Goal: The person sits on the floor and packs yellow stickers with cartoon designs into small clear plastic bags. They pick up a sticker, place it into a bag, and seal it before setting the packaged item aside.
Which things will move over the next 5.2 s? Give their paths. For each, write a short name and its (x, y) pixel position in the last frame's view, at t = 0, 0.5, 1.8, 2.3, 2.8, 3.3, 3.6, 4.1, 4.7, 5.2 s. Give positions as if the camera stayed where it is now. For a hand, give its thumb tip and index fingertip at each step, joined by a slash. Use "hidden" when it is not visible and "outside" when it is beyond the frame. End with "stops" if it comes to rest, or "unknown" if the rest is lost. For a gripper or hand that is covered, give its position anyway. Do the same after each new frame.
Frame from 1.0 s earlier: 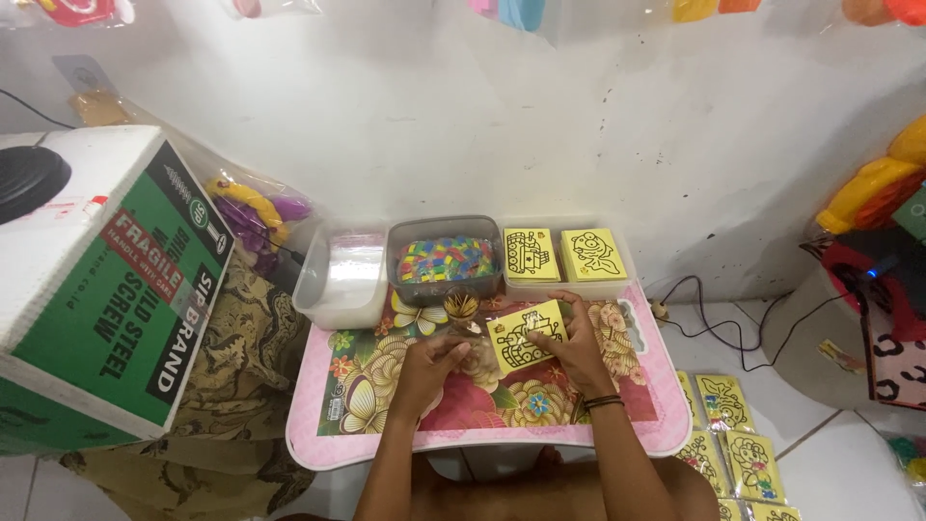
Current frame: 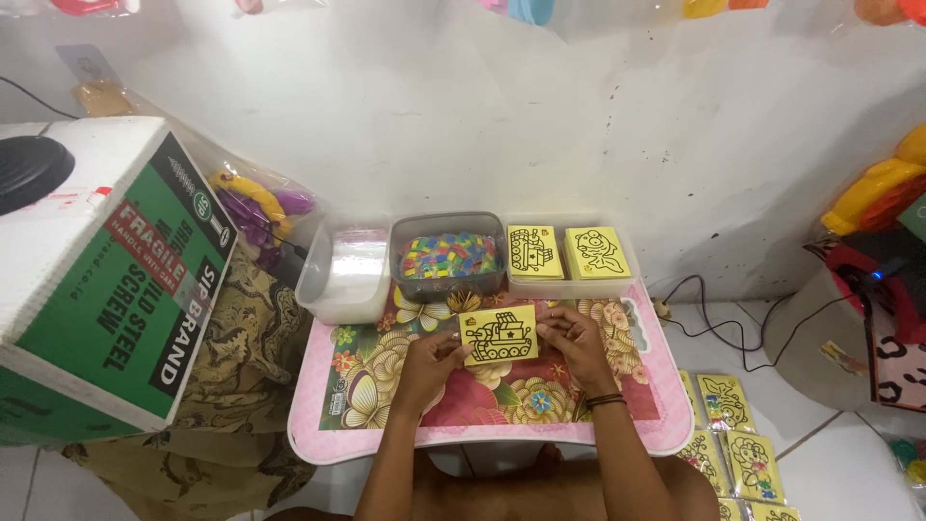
yellow sticker with tank drawing: (499, 336) (483, 345) (421, 325) (429, 323) (440, 328) (450, 335) stops
small clear plastic bag: (489, 339) (497, 344) (448, 313) (449, 313) (461, 317) (475, 327) stops
left hand: (472, 347)/(475, 339) (471, 347)/(474, 340) (415, 327)/(415, 321) (417, 326)/(418, 317) (427, 329)/(430, 320) (434, 333)/(439, 325) (440, 338)/(445, 333) (453, 344)/(447, 332) stops
right hand: (536, 326)/(538, 315) (532, 332)/(523, 328) (505, 303)/(505, 296) (455, 297)/(472, 282) (511, 278)/(514, 274) (546, 314)/(546, 312) (513, 332)/(510, 325) (486, 342)/(483, 334) (489, 343)/(482, 338) (512, 340)/(482, 344)

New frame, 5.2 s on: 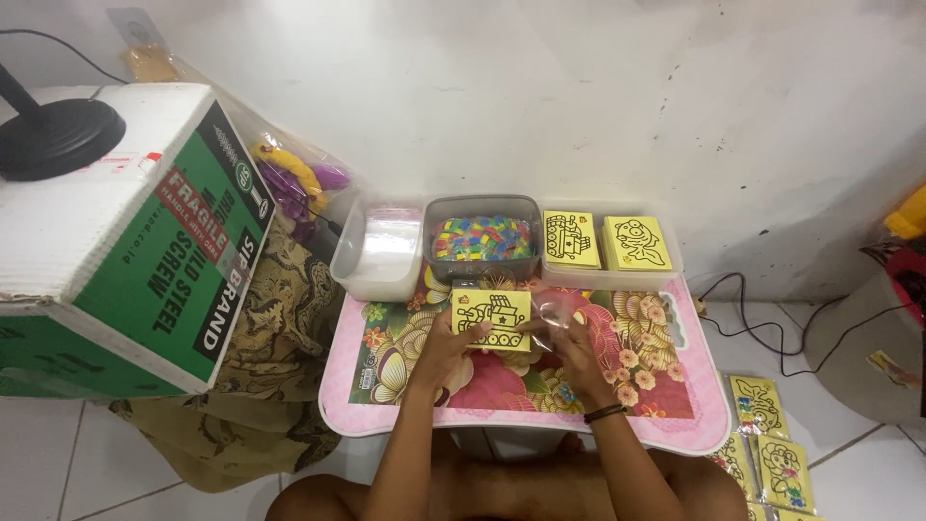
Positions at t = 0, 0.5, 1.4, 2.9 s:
yellow sticker with tank drawing: (492, 320) (486, 319) (474, 310) (488, 316)
small clear plastic bag: (514, 320) (514, 320) (492, 310) (511, 314)
small packet of colorful pieces: hidden hidden (472, 238) (510, 304)
left hand: (491, 325)/(482, 313) (487, 325)/(479, 314) (469, 315)/(472, 305) (483, 326)/(484, 312)
right hand: (553, 329)/(521, 331) (595, 270)/(585, 274) (483, 248)/(473, 243) (530, 306)/(550, 305)

